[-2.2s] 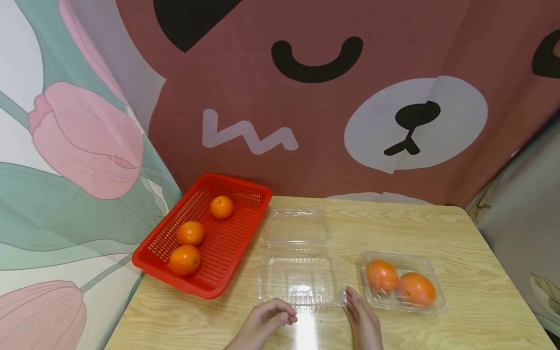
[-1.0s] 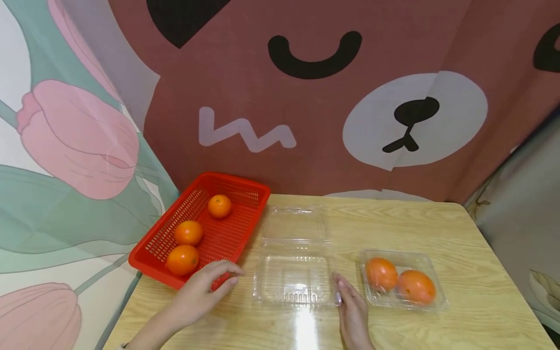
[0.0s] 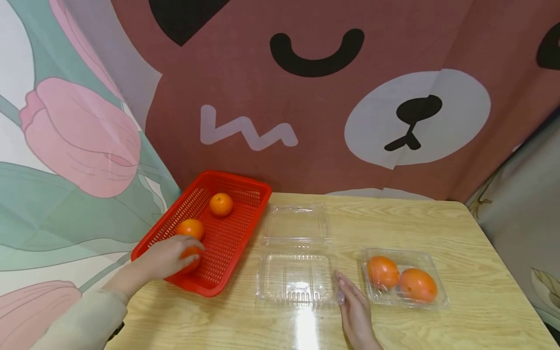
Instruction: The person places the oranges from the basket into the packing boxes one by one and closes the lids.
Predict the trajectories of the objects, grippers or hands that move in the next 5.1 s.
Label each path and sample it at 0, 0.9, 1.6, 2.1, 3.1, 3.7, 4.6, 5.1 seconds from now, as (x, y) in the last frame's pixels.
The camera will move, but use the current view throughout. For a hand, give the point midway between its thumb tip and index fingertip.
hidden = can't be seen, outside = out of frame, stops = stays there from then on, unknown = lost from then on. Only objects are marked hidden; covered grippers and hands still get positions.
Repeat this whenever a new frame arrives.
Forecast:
orange: (189, 259) (186, 258) (188, 256) (190, 254) (210, 237) (245, 231) (297, 260) (312, 267)
left hand: (202, 256) (195, 253) (193, 256) (197, 254) (217, 236) (250, 233) (303, 260) (319, 267)

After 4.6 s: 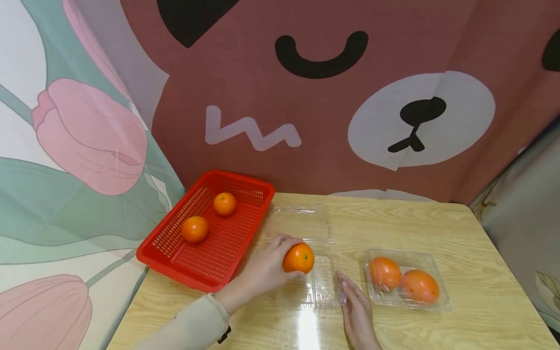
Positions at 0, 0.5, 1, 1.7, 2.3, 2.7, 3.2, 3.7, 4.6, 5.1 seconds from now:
orange: (299, 259) (314, 266) (323, 267) (322, 264) (319, 264) stops
left hand: (305, 259) (321, 266) (330, 267) (327, 263) (322, 263) (320, 265) (302, 257) (276, 249) (238, 216) (226, 202)

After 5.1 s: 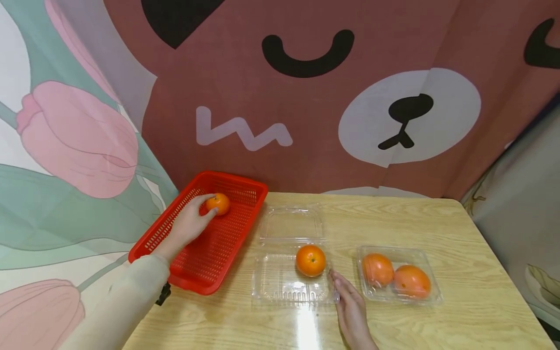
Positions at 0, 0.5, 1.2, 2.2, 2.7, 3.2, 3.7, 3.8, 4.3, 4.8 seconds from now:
orange: (186, 231) (186, 231) (189, 230) (190, 239) (188, 232) (189, 233) (197, 232) (200, 230) (219, 230) (248, 237)
left hand: (218, 202) (207, 199) (197, 211) (202, 232) (197, 225) (200, 225) (206, 224) (209, 224) (230, 227) (257, 235)

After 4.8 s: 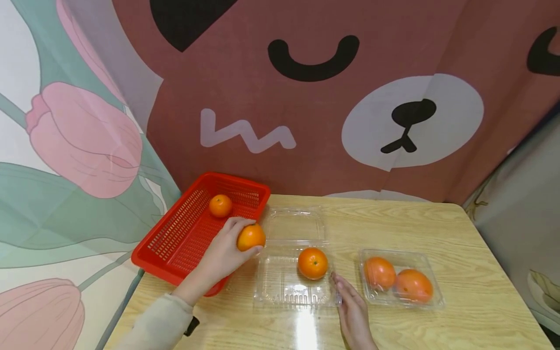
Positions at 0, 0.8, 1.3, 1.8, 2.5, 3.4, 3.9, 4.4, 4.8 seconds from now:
orange: (251, 238) (277, 255) (281, 264) (280, 263) (280, 265) stops
left hand: (260, 237) (286, 253) (290, 263) (289, 262) (290, 261) (284, 245) (268, 222) (247, 200) (239, 191)

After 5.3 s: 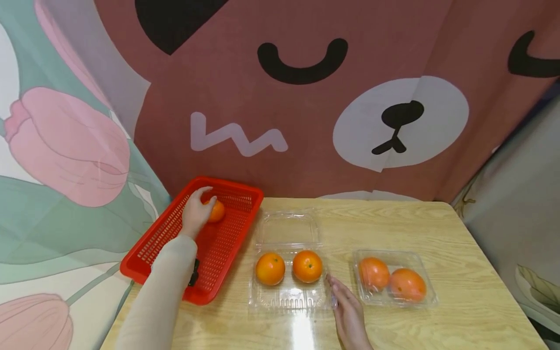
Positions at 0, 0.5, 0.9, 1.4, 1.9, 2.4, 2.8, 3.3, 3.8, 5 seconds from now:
orange: (214, 211) (214, 211) (215, 213) (216, 215) (219, 219) (215, 214) (211, 210) (224, 213) (237, 226) (281, 278)
left hand: (216, 193) (213, 202) (218, 208) (219, 213) (221, 217) (217, 209) (215, 206) (229, 209) (243, 223) (289, 277)

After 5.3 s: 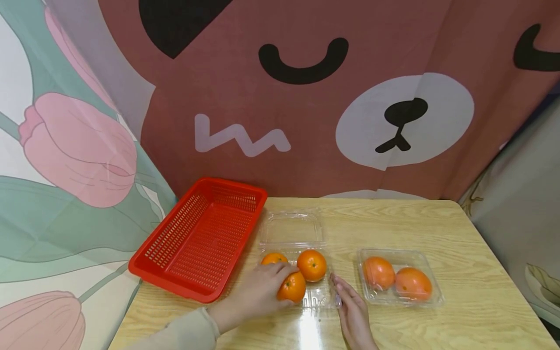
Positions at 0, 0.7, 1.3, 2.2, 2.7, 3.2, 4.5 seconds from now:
left hand: (299, 287) (304, 289) (306, 289) (315, 257) (296, 228) (276, 225) (276, 219)

